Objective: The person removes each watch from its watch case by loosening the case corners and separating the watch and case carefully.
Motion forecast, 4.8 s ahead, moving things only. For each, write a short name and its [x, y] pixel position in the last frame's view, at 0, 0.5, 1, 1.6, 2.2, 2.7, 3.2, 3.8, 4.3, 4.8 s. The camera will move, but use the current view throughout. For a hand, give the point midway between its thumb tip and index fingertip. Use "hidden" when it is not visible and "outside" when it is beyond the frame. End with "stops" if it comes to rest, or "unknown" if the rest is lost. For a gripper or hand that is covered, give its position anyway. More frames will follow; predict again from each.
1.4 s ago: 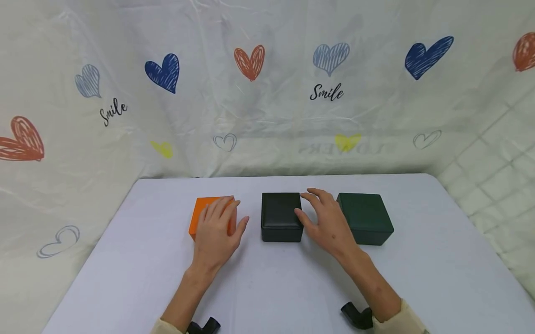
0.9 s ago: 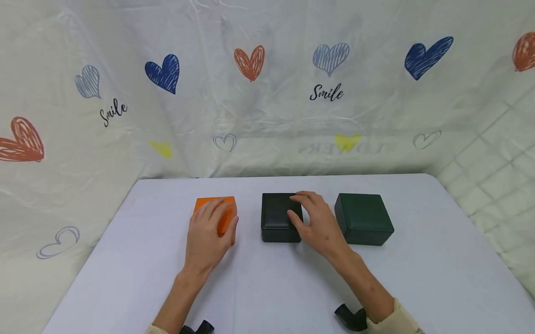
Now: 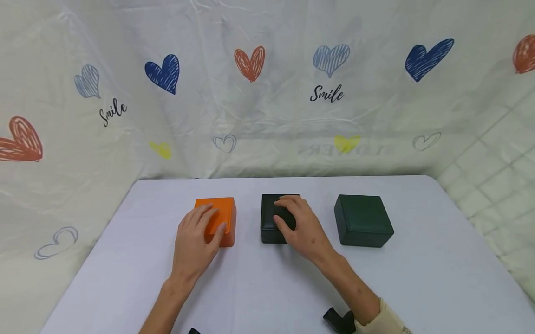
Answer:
left hand: [227, 219] [219, 221] [214, 222] [209, 223] [203, 223] [201, 223] [199, 223] [201, 226] [204, 229] [203, 231]
right hand: [282, 213] [275, 214] [269, 215] [261, 218] [252, 217] [244, 216] [238, 214] [233, 214] [230, 218] [229, 219]

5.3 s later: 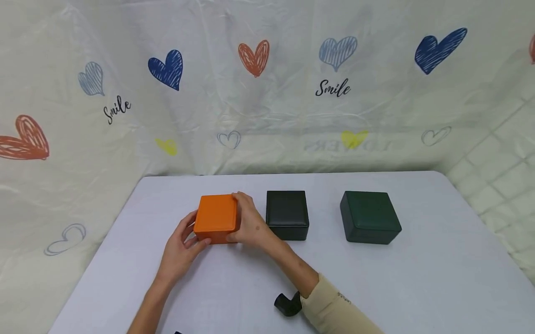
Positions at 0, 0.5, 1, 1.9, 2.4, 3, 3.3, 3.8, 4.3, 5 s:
right hand: [236, 216] [234, 216] [237, 216] [235, 210] [234, 204] [235, 200] [235, 198] [235, 193] stops

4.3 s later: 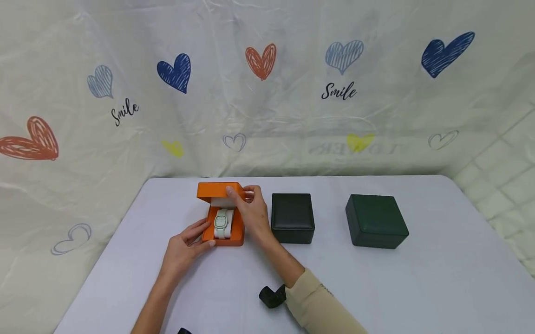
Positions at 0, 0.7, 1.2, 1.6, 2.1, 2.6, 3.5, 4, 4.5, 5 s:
right hand: [242, 189] [243, 192] [244, 189] [244, 191] [243, 198] [243, 202] [231, 219] stops

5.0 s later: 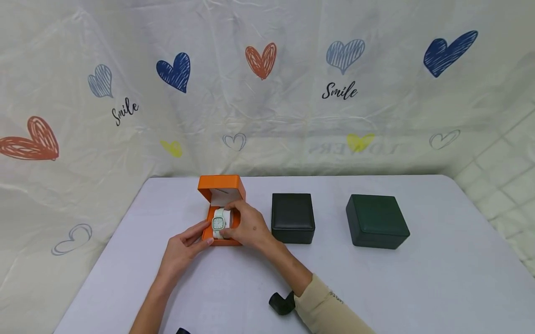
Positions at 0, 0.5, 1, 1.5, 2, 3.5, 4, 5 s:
left hand: [218, 231] [218, 231] [219, 231] [218, 232] [213, 227] [219, 218] [221, 223] [223, 227]

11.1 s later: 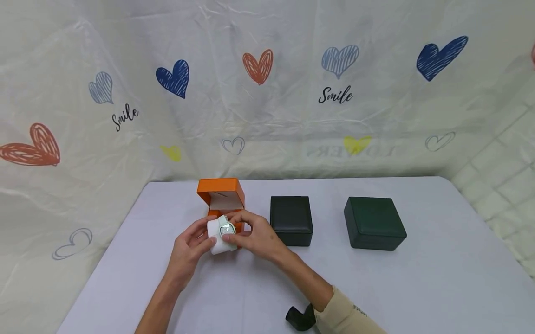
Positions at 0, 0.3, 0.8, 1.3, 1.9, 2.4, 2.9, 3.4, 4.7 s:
white watch with green bezel: [227, 230] [228, 232] [232, 228] [230, 225] [229, 227] [224, 233] [224, 238] [223, 241] [222, 247]
white watch cushion: [219, 236] [220, 237] [218, 238] [216, 237] [207, 246] [205, 257] [206, 262] [205, 266] [204, 273]
left hand: [223, 228] [223, 229] [221, 229] [217, 228] [224, 233] [228, 240] [228, 240] [226, 243] [227, 249]
right hand: [233, 234] [232, 233] [236, 227] [236, 222] [236, 225] [231, 233] [231, 237] [232, 237] [232, 248]

